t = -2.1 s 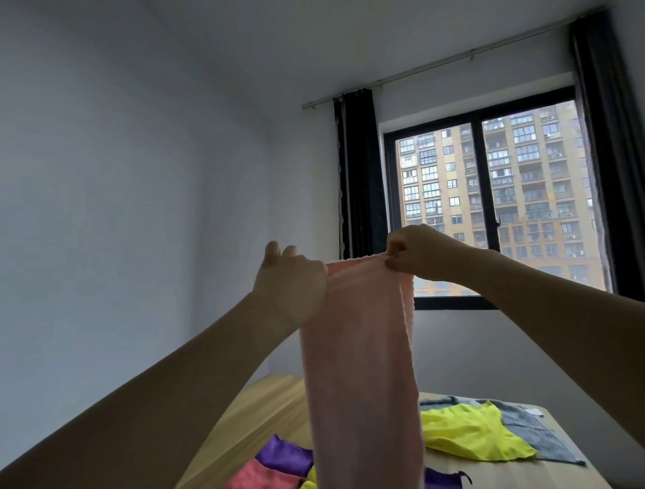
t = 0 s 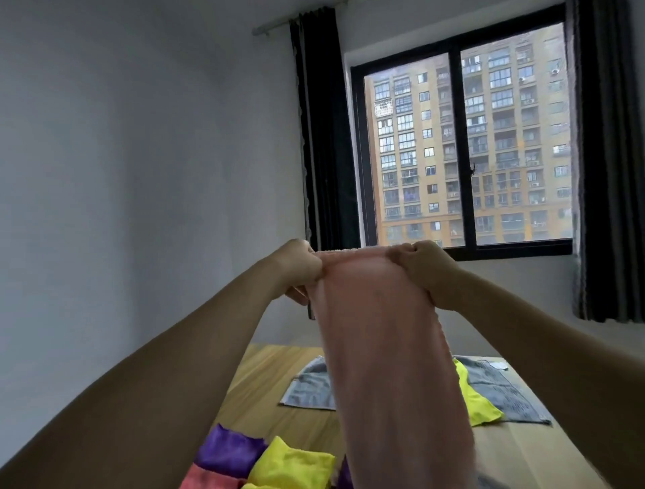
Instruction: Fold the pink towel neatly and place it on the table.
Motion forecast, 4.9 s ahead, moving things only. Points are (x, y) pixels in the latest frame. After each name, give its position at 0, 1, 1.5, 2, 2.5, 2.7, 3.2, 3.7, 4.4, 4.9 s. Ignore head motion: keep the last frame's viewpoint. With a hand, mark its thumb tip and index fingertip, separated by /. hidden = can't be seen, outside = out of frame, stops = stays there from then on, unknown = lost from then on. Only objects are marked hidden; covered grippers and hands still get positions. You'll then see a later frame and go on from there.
pink towel: (395, 368) (415, 337) (438, 424) (428, 422) (430, 416) (422, 409) (387, 388) (389, 431) (388, 430) (312, 399)
left hand: (313, 272)/(317, 267) (383, 330)/(396, 327) (403, 406)/(404, 402) (406, 389)/(399, 390) (402, 383)/(402, 379) (393, 378)/(395, 373) (354, 355)/(359, 355) (355, 418)/(361, 419) (355, 405)/(351, 408) (290, 378)/(293, 380)
right hand: (387, 250)/(386, 263) (442, 307)/(443, 321) (455, 390)/(459, 403) (449, 384)/(448, 386) (443, 379)/(443, 379) (436, 370)/(433, 367) (407, 355)/(405, 356) (407, 422)/(408, 424) (406, 409)/(416, 407) (331, 394)/(334, 398)

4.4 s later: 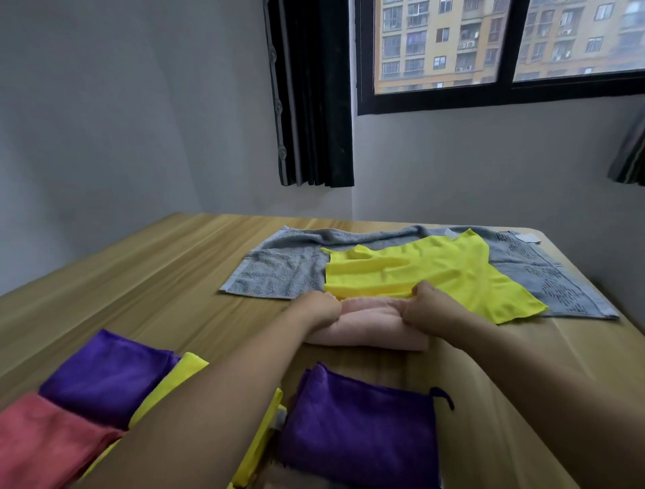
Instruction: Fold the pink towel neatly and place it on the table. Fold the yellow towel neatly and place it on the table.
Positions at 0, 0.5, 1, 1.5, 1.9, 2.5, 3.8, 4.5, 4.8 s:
pink towel: (371, 325) (215, 300) (157, 326) (184, 330) stops
yellow towel: (428, 270) (428, 270) (428, 270) (428, 270) (425, 277) (424, 263) (381, 285) (386, 285) (416, 297)
left hand: (325, 298)/(319, 299) (213, 263)/(220, 267) (143, 301)/(141, 307) (265, 265)/(279, 266) (348, 315)/(355, 297) (405, 287)/(397, 268) (378, 212)/(381, 220) (414, 204)/(395, 225) (459, 272)/(434, 280)
right hand: (402, 302)/(416, 297) (282, 287)/(287, 295) (207, 338)/(217, 323) (360, 292)/(364, 277) (426, 315)/(434, 298) (440, 266)/(438, 265) (451, 221)/(460, 215) (429, 224)/(430, 222) (469, 212)/(454, 207)

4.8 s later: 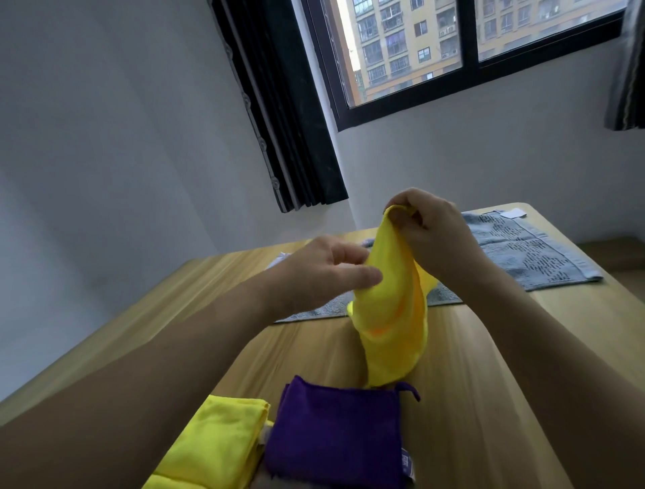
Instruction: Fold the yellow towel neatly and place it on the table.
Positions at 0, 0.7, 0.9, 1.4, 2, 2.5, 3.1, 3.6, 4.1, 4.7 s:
yellow towel: (391, 297) (381, 275) (364, 273) (326, 259) (302, 209) (312, 264) (317, 241) (357, 336) (366, 325) (361, 318)
left hand: (383, 272)/(374, 282) (293, 226)/(291, 209) (277, 205)/(276, 208) (188, 174)/(194, 174) (186, 176)/(184, 168) (175, 180)/(185, 173) (229, 251)/(217, 247) (277, 345)/(288, 344) (303, 306)/(309, 303) (287, 284)/(297, 291)
right hand: (399, 212)/(385, 211) (419, 193)/(412, 196) (399, 174)/(394, 197) (290, 116)/(296, 128) (310, 143)/(296, 136) (312, 144)/(304, 145) (342, 206)/(334, 210) (385, 327)/(389, 336) (382, 281)/(377, 282) (359, 274)/(363, 278)

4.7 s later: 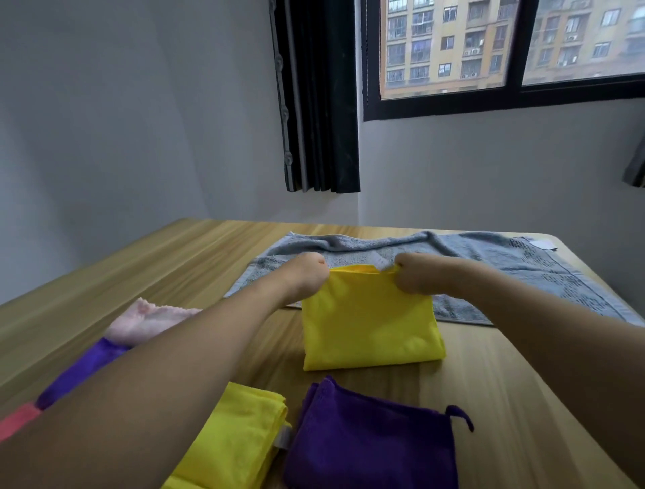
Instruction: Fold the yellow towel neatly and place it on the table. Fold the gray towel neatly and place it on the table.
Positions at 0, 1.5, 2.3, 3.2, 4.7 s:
yellow towel: (371, 319) (371, 328) (423, 331) (349, 343) (288, 361)
gray towel: (443, 250) (443, 250) (443, 250) (443, 250) (433, 276)
left hand: (315, 268)/(323, 278) (358, 304)/(344, 295) (417, 371)/(397, 337) (323, 315)/(334, 310) (361, 301)/(355, 308)
right hand: (399, 274)/(399, 279) (403, 323)/(407, 323) (401, 300)/(407, 318) (365, 331)/(360, 316) (425, 300)/(422, 302)

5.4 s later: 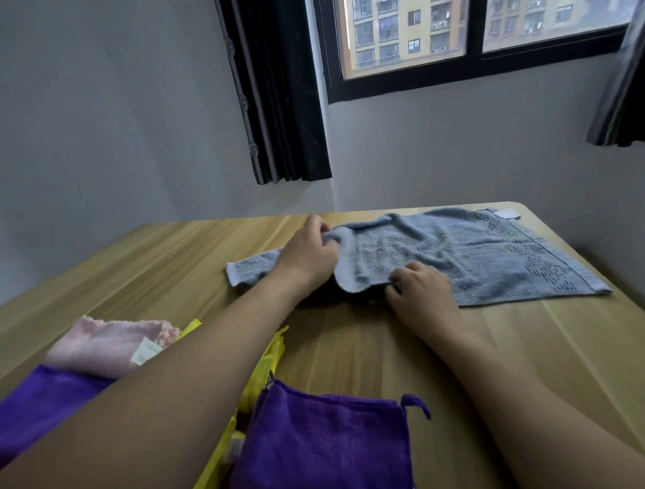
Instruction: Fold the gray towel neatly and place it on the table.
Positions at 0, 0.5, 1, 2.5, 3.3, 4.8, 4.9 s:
gray towel: (413, 250) (389, 253) (339, 207) (134, 395) (49, 349) hidden hidden
left hand: (332, 237)/(331, 232) (282, 187)/(286, 211) (217, 58)/(230, 18) outside unknown
right hand: (387, 282)/(389, 279) (401, 248)/(401, 242) (404, 77)/(392, 110) (223, 281)/(233, 283) (12, 127)/(15, 157) unknown

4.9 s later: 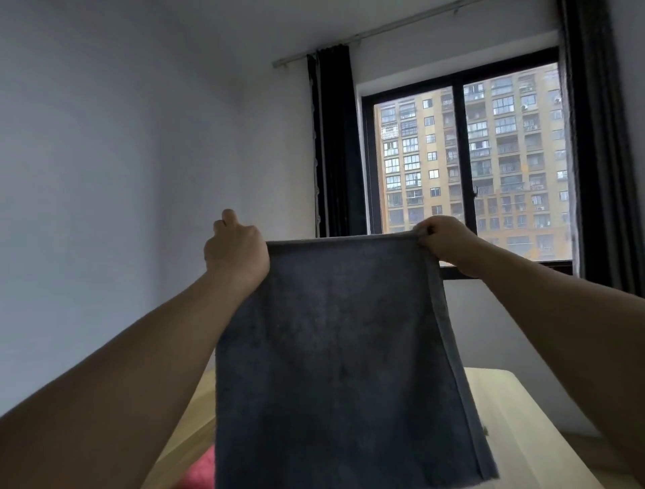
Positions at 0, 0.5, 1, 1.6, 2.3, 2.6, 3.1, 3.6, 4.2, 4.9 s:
gray towel: (345, 363) (365, 348) (344, 364) (292, 376) (326, 385) (344, 382) (338, 375) (380, 364) (394, 317) (414, 407)
left hand: (245, 251)/(242, 248) (300, 252)/(283, 252) (325, 216)/(328, 236) (265, 267)/(280, 277) (311, 277)/(307, 266) (299, 286)/(292, 291) (305, 271)/(306, 251) (337, 295)/(337, 289) (370, 294)/(375, 296) (392, 386)/(391, 386)
right hand: (418, 237)/(412, 235) (433, 252)/(435, 252) (394, 276)/(396, 278) (339, 271)/(335, 272) (330, 280)/(332, 289) (350, 284)/(353, 292) (365, 276)/(373, 271) (382, 271)/(390, 282) (411, 289)/(408, 286) (430, 394)/(426, 388)

